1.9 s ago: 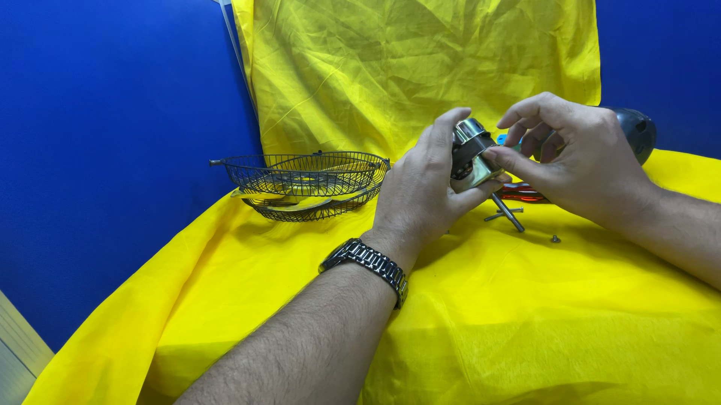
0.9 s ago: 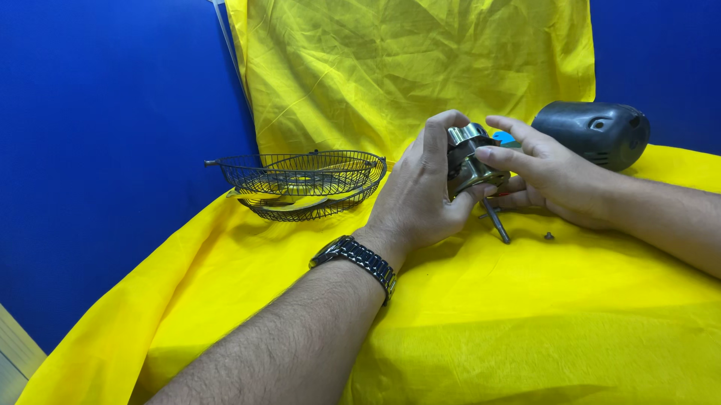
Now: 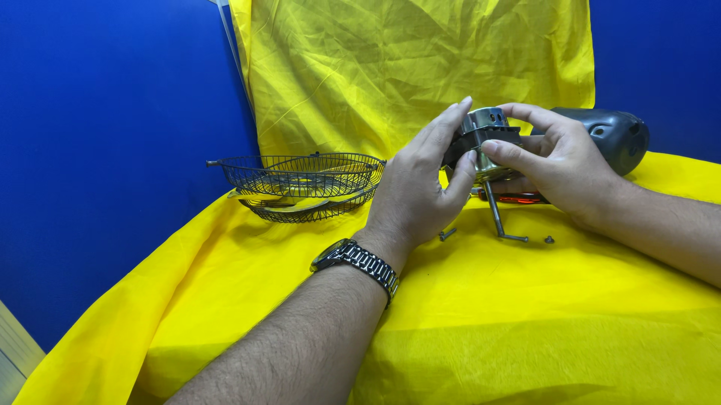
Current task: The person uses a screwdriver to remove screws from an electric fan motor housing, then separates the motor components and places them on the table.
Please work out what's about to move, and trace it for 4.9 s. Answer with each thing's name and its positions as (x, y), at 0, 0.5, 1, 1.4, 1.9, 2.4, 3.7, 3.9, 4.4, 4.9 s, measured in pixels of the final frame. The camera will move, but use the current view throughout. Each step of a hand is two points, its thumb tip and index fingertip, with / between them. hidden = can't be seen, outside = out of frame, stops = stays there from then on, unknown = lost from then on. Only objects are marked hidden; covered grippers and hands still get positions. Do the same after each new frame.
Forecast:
metal fan motor: (484, 144) (479, 152) (475, 167) (461, 180) (449, 183) (443, 187) (455, 186) stops
silver screw: (447, 234) (447, 234) (447, 234) (447, 234) (447, 234) (454, 238) (475, 236) (474, 239) (464, 243) (461, 243)
left hand: (476, 156)/(464, 94) (477, 156)/(452, 110) (469, 167)/(451, 137) (457, 168)/(434, 156) (452, 171)/(415, 170) (447, 174)/(410, 171) (454, 177)/(417, 171) (455, 177)/(418, 171) (454, 175)/(420, 171) (459, 174)/(410, 142)
right hand: (494, 148)/(490, 116) (496, 148)/(485, 121) (500, 144)/(481, 132) (490, 143)/(480, 134) (464, 223)/(462, 207) (460, 243)/(459, 232) (474, 242)/(461, 240) (471, 247)/(457, 238) (457, 246)/(457, 236) (484, 165)/(483, 163)

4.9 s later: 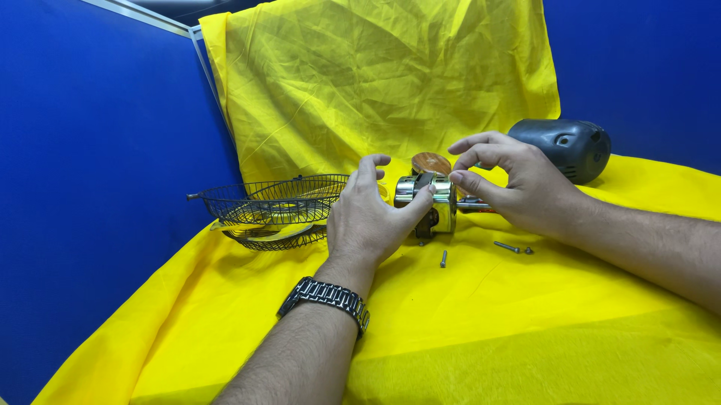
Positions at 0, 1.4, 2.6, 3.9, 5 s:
left hand: (431, 193)/(382, 164) (442, 192)/(389, 190) (399, 184)/(392, 183) (405, 179)/(395, 182) (446, 182)/(451, 160)
right hand: (455, 183)/(454, 180) (462, 171)/(460, 171) (462, 167)/(456, 171) (460, 173)/(451, 167) (463, 167)/(472, 145)

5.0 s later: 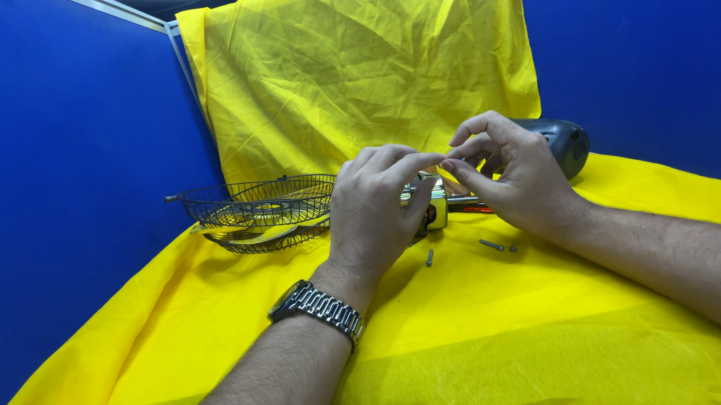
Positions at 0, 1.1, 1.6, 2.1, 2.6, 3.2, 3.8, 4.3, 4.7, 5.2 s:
metal fan motor: (427, 205) (411, 203) stops
red and black screwdriver: (471, 207) (471, 207) (471, 207) (487, 187) (492, 127) (482, 115) (478, 120) (472, 126) (472, 124) (495, 119)
left hand: (432, 182)/(437, 160) (380, 147)/(374, 157) (385, 154)/(379, 164) (387, 159)/(382, 168) (389, 160)/(385, 164) (379, 158)/(376, 163) (372, 159)/(371, 158) (381, 163)/(379, 154) (379, 164)/(379, 155) (377, 167)/(383, 159)
right hand: (449, 168)/(457, 146) (482, 182)/(480, 176) (482, 218)/(465, 192) (508, 189)/(496, 173) (516, 124)/(506, 117) (524, 104)/(507, 113) (531, 97)/(518, 108) (520, 99)/(517, 108) (520, 113)/(517, 104) (547, 78)/(552, 91)

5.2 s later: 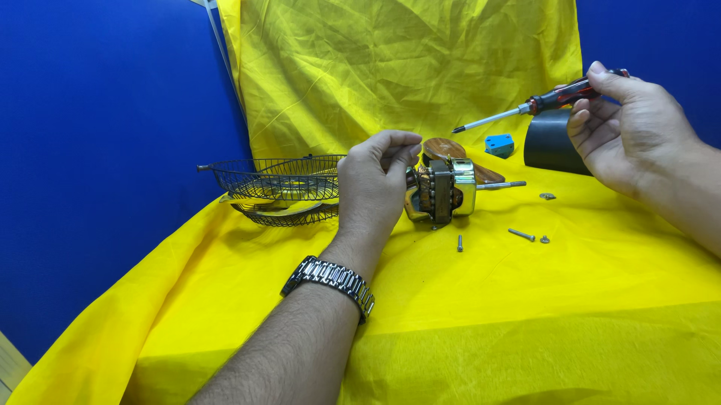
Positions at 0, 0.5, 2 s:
red and black screwdriver: (543, 102) (553, 113) (537, 135)
left hand: (411, 148)/(418, 141) (391, 145)/(391, 143) (416, 158)/(415, 158)
right hand: (597, 64)/(601, 79) (614, 76)/(610, 94) (585, 92)/(580, 110)

